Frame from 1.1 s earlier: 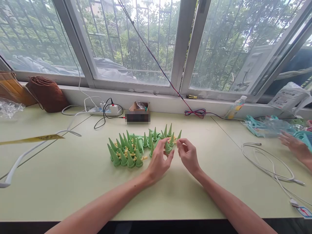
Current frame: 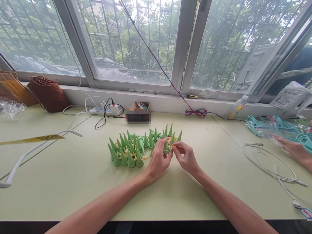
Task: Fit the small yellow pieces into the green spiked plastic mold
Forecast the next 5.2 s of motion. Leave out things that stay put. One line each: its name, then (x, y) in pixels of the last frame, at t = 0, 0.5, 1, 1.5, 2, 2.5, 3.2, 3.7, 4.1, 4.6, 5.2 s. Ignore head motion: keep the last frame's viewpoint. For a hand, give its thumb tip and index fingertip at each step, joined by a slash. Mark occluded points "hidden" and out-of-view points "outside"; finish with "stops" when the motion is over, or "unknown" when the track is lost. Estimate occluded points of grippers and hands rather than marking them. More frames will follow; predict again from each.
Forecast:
left hand: (171, 150)/(171, 139) (171, 150)/(172, 140) (172, 151)/(173, 141) (173, 152)/(174, 144) (174, 153)/(175, 149) (176, 155)/(176, 146) (176, 156)/(174, 143) (176, 156)/(174, 143) (174, 154)/(172, 141) (175, 156)/(173, 143) (173, 150)/(176, 144)
right hand: (173, 147)/(172, 148) (173, 147)/(172, 150) (173, 147)/(173, 150) (172, 148)/(173, 152) (174, 147)/(175, 154) (175, 145)/(181, 156) (174, 145)/(180, 156) (174, 144)/(177, 153) (172, 147)/(172, 149) (172, 146)/(175, 154) (174, 144)/(178, 153)

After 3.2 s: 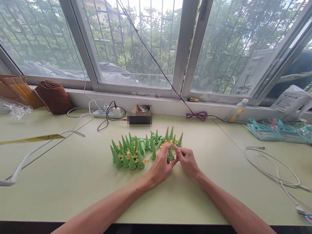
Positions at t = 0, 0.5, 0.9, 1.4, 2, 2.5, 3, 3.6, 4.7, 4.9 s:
green plastic cone: (171, 155) (170, 154) (169, 152) (169, 153) (171, 152) (172, 153) (170, 149) (171, 151) (172, 154) (172, 154)
left hand: (177, 159)/(175, 146) (177, 159)/(175, 145) (175, 156)/(173, 143) (176, 158)/(174, 146) (174, 153)/(177, 147) (175, 157)/(178, 146) (172, 149)/(173, 143) (174, 151)/(175, 146) (178, 158)/(177, 148) (178, 160)/(177, 147)
right hand: (175, 147)/(181, 159) (175, 147)/(178, 155) (173, 150)/(173, 151) (173, 148)/(176, 157) (175, 147)/(179, 156) (176, 145)/(180, 156) (174, 150)/(172, 148) (175, 148)/(176, 154) stops

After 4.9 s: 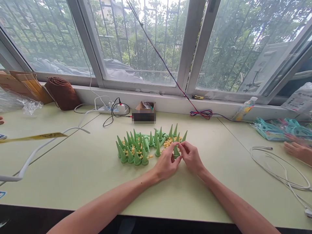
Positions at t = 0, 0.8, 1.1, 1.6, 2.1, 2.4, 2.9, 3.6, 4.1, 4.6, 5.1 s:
left hand: (181, 157)/(181, 145) (179, 153)/(177, 140) (178, 153)/(177, 141) (178, 154)/(179, 143) (178, 154)/(179, 142) (177, 152)/(177, 141) (179, 153)/(178, 142) (180, 152)/(174, 137) (180, 153)/(175, 139) (181, 159)/(179, 143) (180, 157)/(179, 142)

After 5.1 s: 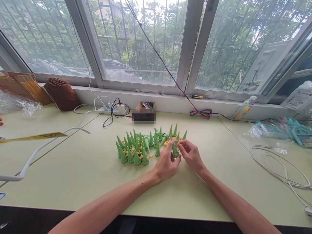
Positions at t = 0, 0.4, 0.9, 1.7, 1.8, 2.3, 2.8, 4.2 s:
right hand: (178, 145)/(178, 147) (178, 146)/(176, 146) (178, 146)/(179, 149) (178, 147)/(175, 147) (178, 147)/(176, 148) (178, 145)/(182, 153) (179, 145)/(186, 153) (178, 145)/(187, 156)

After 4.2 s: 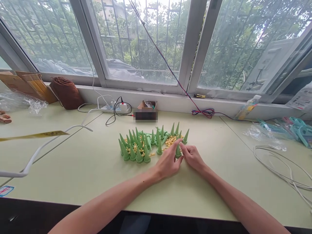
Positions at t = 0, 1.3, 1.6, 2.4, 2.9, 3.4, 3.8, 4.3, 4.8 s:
left hand: (182, 158)/(183, 140) (181, 154)/(180, 140) (182, 154)/(183, 149) (181, 154)/(180, 152) (181, 155)/(180, 148) (182, 153)/(179, 149) (181, 153)/(178, 153) (180, 152)/(178, 150) (177, 154)/(175, 142)
right hand: (180, 143)/(189, 155) (182, 146)/(186, 156) (182, 147)/(186, 156) (181, 148)/(187, 157) (182, 148)/(187, 157) (181, 149)/(181, 152) (181, 149)/(180, 152) (181, 147)/(180, 152) (182, 144)/(183, 149)

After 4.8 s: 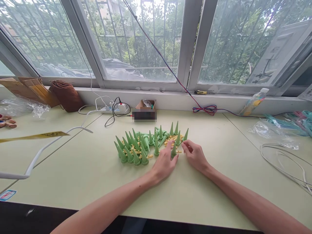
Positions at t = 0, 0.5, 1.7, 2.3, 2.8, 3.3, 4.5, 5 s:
small yellow piece: hidden hidden (177, 148) (179, 148) (181, 143) (181, 145) (177, 149) (177, 149)
left hand: (177, 154)/(175, 142) (179, 155)/(177, 151) (185, 171)/(182, 177) (183, 161)/(183, 166) (177, 152)/(179, 144) (176, 153)/(181, 149) stops
right hand: (182, 144)/(183, 149) (180, 146)/(177, 148) (181, 150)/(175, 150) (179, 148)/(179, 150) (182, 144)/(183, 147) (183, 144)/(183, 145) (180, 148)/(178, 150) (179, 148)/(178, 152)

